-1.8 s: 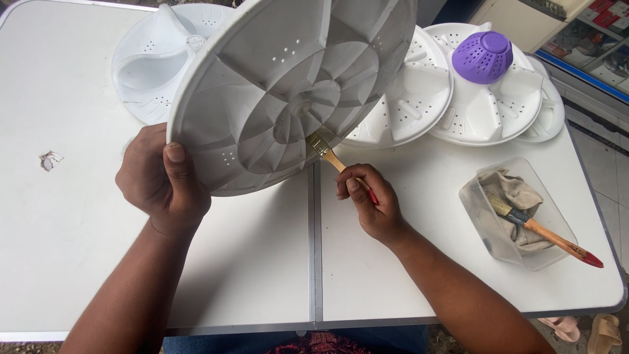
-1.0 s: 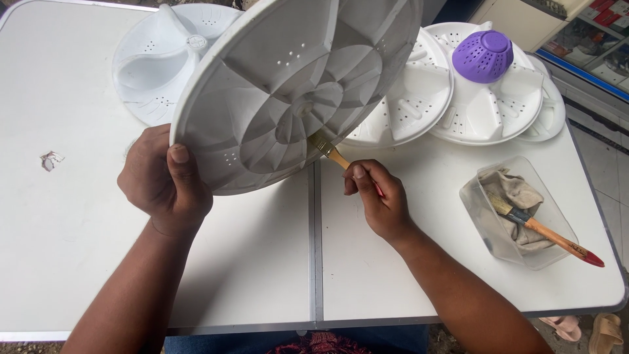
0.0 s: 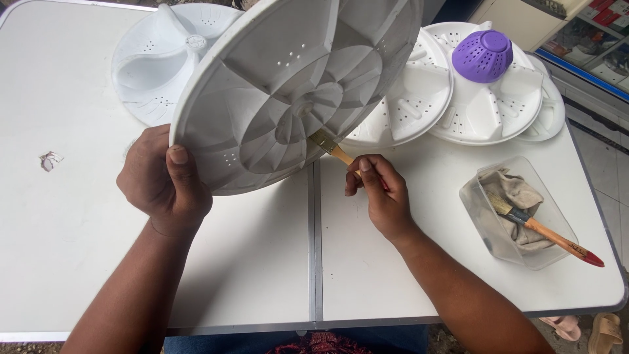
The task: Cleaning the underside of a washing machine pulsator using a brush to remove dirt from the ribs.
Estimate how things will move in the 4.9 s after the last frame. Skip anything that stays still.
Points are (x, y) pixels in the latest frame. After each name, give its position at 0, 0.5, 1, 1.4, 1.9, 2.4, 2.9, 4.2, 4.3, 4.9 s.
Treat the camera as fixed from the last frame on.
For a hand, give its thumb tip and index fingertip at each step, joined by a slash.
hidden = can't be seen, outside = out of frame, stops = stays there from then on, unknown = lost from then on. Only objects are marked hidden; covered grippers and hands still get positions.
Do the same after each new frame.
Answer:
large grey-white ribbed pulsator: (298, 92) (311, 101) (320, 102) (317, 99) (309, 98) (299, 95) (307, 96) (314, 102) (311, 98) (307, 97)
red-tipped wooden brush with gold ferrule: (350, 161) (347, 168) (352, 165) (350, 174) (342, 170) (344, 173) (352, 180) (368, 187) (382, 184) (382, 168)
left hand: (167, 150)/(187, 140) (182, 159)/(198, 150) (184, 167)/(202, 152) (182, 164)/(200, 150) (175, 160)/(196, 146) (164, 152)/(186, 140) (171, 157)/(191, 145) (177, 170)/(197, 156) (172, 167)/(194, 153) (166, 164)/(188, 151)
right hand: (367, 166)/(351, 172) (354, 184)/(346, 175) (356, 181)/(345, 166) (356, 189)/(346, 175) (344, 189)/(333, 171) (347, 193)/(338, 172) (358, 194)/(345, 181) (379, 200)/(359, 181) (393, 201)/(373, 176) (388, 181)/(378, 158)

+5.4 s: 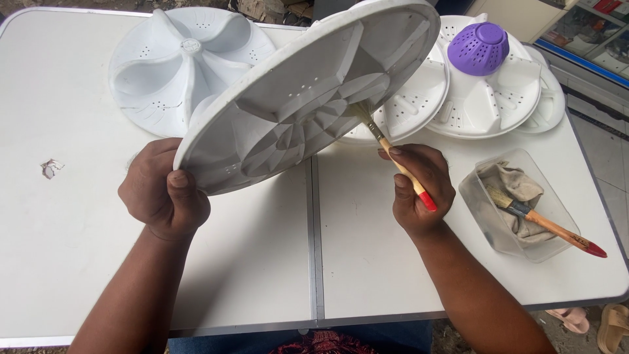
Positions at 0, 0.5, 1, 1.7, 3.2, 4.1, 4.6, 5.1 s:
large grey-white ribbed pulsator: (307, 101) (313, 112) (306, 110) (298, 105) (317, 115) (309, 108) stops
red-tipped wooden brush with gold ferrule: (395, 157) (391, 155) (411, 148) (388, 159) (385, 192) (368, 173) (362, 182) (370, 174)
left hand: (170, 173)/(192, 159) (176, 189)/(195, 173) (165, 175)/(180, 164) (155, 171)/(172, 163) (177, 184)/(193, 174) (173, 179)/(186, 168) (170, 175)/(182, 166) (175, 178)/(186, 171)
right hand: (402, 176)/(394, 152) (404, 168)/(383, 141) (445, 155)/(413, 142) (409, 174)/(381, 146) (410, 217)/(377, 186) (380, 203)/(358, 168) (371, 206)/(350, 181) (383, 198)/(360, 173)

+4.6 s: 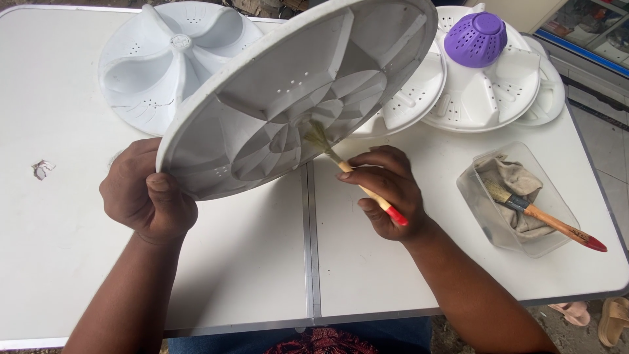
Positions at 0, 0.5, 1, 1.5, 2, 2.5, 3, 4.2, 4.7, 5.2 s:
red-tipped wooden brush with gold ferrule: (357, 178) (365, 170) (355, 169) (373, 167) (365, 171) (362, 161) (371, 156) (373, 159) (356, 162) (396, 158)
right hand: (366, 202)/(344, 177) (378, 194)/(355, 168) (367, 202)/(347, 160) (389, 203)/(371, 160) (380, 204)/(353, 168) (368, 188)/(353, 150) (390, 188)/(366, 148) (386, 185)/(373, 149) (370, 189)/(351, 156) (424, 182)/(391, 148)

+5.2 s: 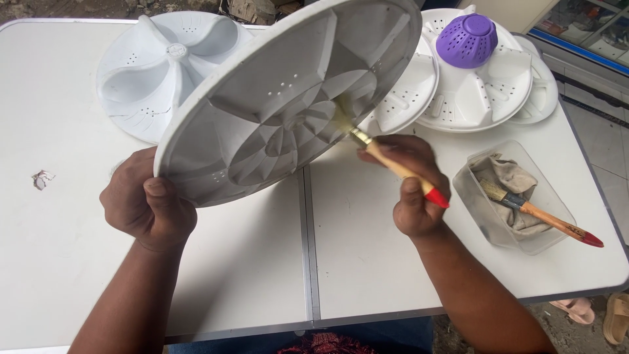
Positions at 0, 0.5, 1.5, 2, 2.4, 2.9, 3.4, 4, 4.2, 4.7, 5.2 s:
large grey-white ribbed pulsator: (288, 103) (294, 109) (296, 115) (293, 113) (291, 111) (289, 108) (282, 103) (284, 106) stops
red-tipped wooden brush with gold ferrule: (388, 159) (422, 147) (430, 153) (400, 161) (395, 168) (404, 155) (421, 166) (441, 139) (457, 121) (437, 144) (437, 151)
left hand: (151, 180)/(169, 166) (158, 186)/(173, 173) (160, 192)/(174, 178) (159, 186)/(172, 174) (158, 188)/(173, 173) (156, 184)/(172, 173) (148, 177)/(165, 165) (148, 179)/(167, 167) stops
right hand: (416, 182)/(383, 150) (448, 163)/(425, 138) (451, 165)/(428, 142) (417, 185)/(397, 154) (413, 189)/(389, 160) (430, 181)/(401, 151) (445, 167)/(415, 160) (472, 158)/(444, 133) (471, 146)/(461, 117) (464, 163)/(434, 138) (464, 172)/(433, 144)

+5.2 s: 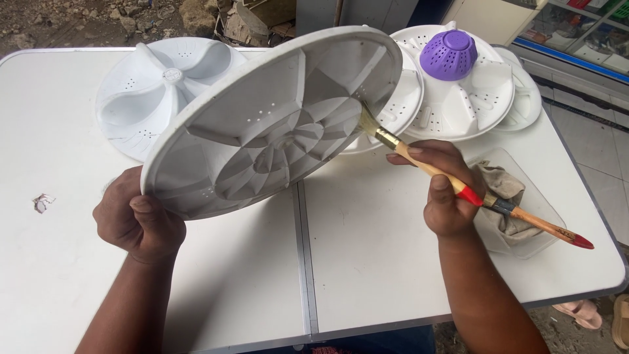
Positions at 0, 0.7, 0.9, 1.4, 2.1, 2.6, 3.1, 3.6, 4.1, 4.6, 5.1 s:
large grey-white ribbed pulsator: (272, 125) (240, 107) (235, 102) (234, 101) (234, 102) (237, 102) (238, 102) (242, 105) (246, 105) (260, 113) (260, 111)
red-tipped wooden brush with gold ferrule: (418, 159) (398, 131) (384, 112) (355, 73) (338, 82) (355, 76) (352, 71) (363, 49) (346, 77) (314, 102) (312, 76)
left hand: (138, 199)/(159, 187) (106, 179)/(130, 175) (108, 159)/(129, 160) (130, 142)/(134, 153) (130, 144)/(137, 156) (131, 146)/(139, 157) (133, 148)/(141, 159) (134, 154)/(142, 163) (115, 165)/(142, 164) (123, 165)/(149, 166) (127, 163)/(152, 166)
right hand: (443, 178)/(414, 152) (403, 159)/(397, 128) (383, 136)/(374, 106) (354, 84)/(336, 66) (336, 92)/(316, 80) (350, 83)/(334, 68) (349, 81)/(337, 62) (359, 68)/(349, 37) (341, 89)/(326, 73) (318, 126)/(300, 94) (318, 114)/(304, 73)

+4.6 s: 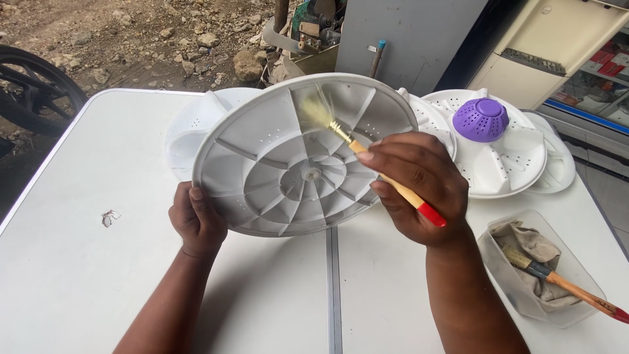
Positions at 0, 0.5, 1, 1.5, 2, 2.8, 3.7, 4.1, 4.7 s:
large grey-white ribbed pulsator: (306, 157) (306, 156) (307, 157) (309, 160) (310, 158) (319, 165) (313, 159) (316, 160) (320, 163)
red-tipped wooden brush with gold ferrule: (374, 163) (375, 144) (381, 144) (390, 144) (377, 153) (407, 152) (376, 163) (391, 156) (404, 170)
left hand: (187, 194)/(205, 196) (191, 192)/(208, 196) (195, 194)/(207, 198) (198, 196)/(208, 202) (197, 199)/(208, 202) (205, 207)/(213, 206) (204, 202)/(214, 204) (206, 201)/(214, 203) (211, 213)/(216, 210)
right hand: (375, 183)/(362, 156) (377, 174)/(368, 141) (385, 160)/(376, 142) (391, 161)/(379, 139) (373, 168)/(365, 137) (395, 160)/(391, 138) (361, 177)/(360, 148) (374, 164)/(381, 139) (387, 175)/(391, 155)

